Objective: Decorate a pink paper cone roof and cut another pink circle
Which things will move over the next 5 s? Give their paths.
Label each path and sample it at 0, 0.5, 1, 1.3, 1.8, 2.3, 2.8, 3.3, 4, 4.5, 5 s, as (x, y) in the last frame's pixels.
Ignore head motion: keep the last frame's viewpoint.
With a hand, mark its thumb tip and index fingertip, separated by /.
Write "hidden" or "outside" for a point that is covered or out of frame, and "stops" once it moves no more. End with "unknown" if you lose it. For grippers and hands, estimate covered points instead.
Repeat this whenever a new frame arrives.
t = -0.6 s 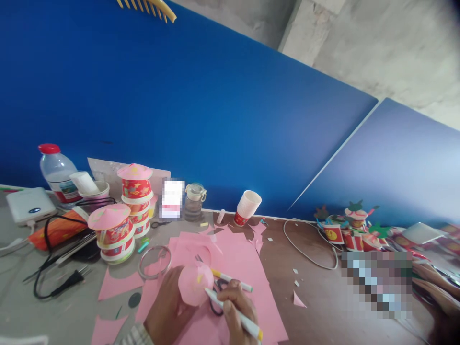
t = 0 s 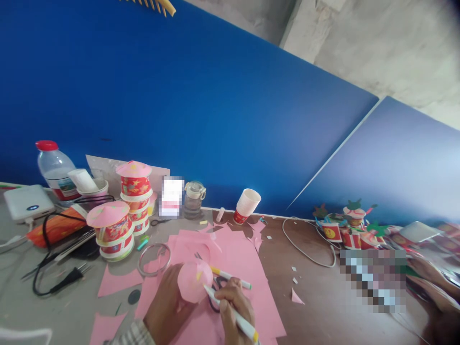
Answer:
white marker with yellow end: (232, 313) (232, 311) (229, 313) (226, 318) (229, 312) (238, 305) (236, 306) (234, 308) (232, 311) (231, 311) (234, 303)
left hand: (200, 295)/(197, 269) (200, 296)/(197, 270) (201, 297)/(197, 271) (200, 296)/(197, 271) (200, 297)/(197, 270) (195, 294)/(192, 262) (198, 294)/(194, 265) (199, 292)/(194, 264) (186, 296)/(193, 268) stops
right hand: (225, 300)/(217, 303) (225, 299)/(216, 303) (223, 303)/(214, 304) (219, 304)/(210, 306) (224, 299)/(214, 303) (235, 294)/(223, 293) unknown

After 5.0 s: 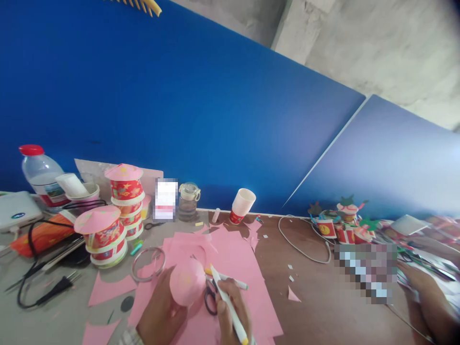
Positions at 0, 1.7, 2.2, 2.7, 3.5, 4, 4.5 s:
white marker with yellow end: (229, 306) (227, 312) (225, 310) (223, 308) (224, 311) stops
left hand: (180, 302)/(187, 269) (193, 291)/(187, 268) stops
right hand: (223, 301)/(219, 289) (222, 305)/(214, 298) (219, 305)/(211, 298) (217, 303)/(210, 298) stops

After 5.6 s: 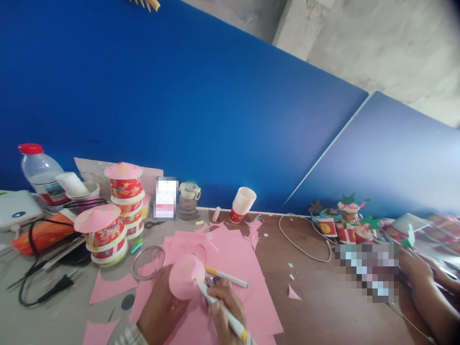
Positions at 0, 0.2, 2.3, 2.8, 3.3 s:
right hand: (217, 303)/(208, 299) (219, 303)/(210, 299) (225, 299)/(215, 301) (223, 302)/(212, 302) (221, 300)/(212, 302)

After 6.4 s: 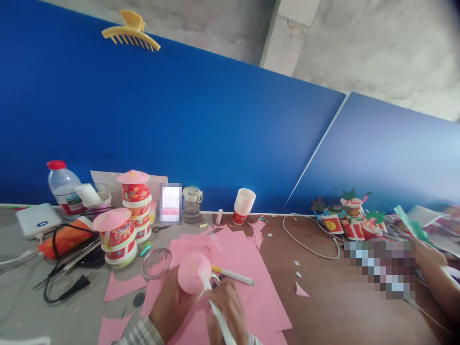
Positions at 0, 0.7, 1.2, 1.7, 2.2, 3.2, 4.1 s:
white marker with yellow end: (219, 313) (232, 274) (237, 260) (233, 262) (230, 264) (233, 257) (230, 255)
white marker with green end: (236, 277) (236, 277) (236, 277) hidden hidden (226, 260) (237, 275)
left hand: (200, 287)/(194, 267) (200, 296)/(192, 263) stops

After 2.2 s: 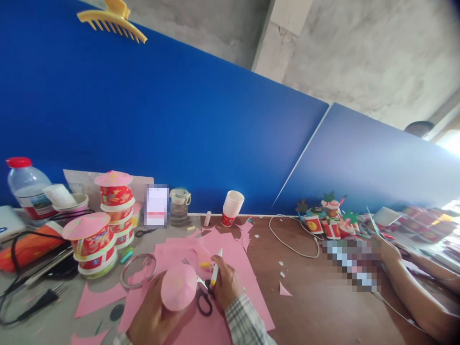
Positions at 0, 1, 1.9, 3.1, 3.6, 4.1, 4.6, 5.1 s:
white marker with yellow end: (216, 268) (220, 262) (217, 259) (217, 257) (211, 261) (210, 262) (207, 261) (202, 247)
white marker with green end: hidden (213, 265) (223, 280) stops
yellow marker cap: (204, 265) (204, 265) (204, 265) (204, 265) (194, 277) (195, 275) (194, 272) (190, 246)
right hand: (217, 273)/(211, 260) (219, 272)/(215, 250) (226, 265)/(219, 253) (227, 256)/(223, 254) (219, 253)/(215, 254) (219, 257)/(216, 258) (216, 258)/(213, 258) (205, 249)/(206, 242)

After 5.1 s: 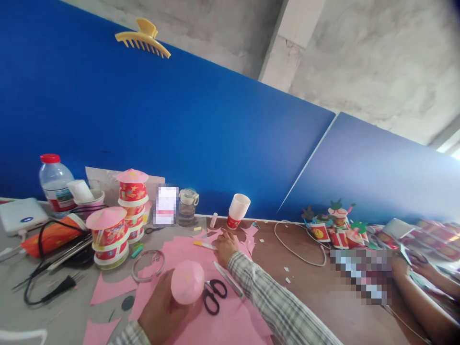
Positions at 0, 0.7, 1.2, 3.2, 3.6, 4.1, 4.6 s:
white marker with green end: (229, 279) (224, 275) (229, 280) (226, 319) stops
left hand: (192, 299)/(186, 270) (195, 299)/(188, 271) (192, 298)/(187, 270) (190, 300)/(192, 271) (194, 303)/(192, 273) (195, 300)/(195, 276) (194, 304)/(192, 273)
right hand: (211, 249)/(212, 243) (228, 289)/(219, 286) (228, 276)/(223, 275) (213, 293)/(213, 313) (212, 300)/(213, 310) (216, 299)/(215, 308) (216, 299)/(216, 313)

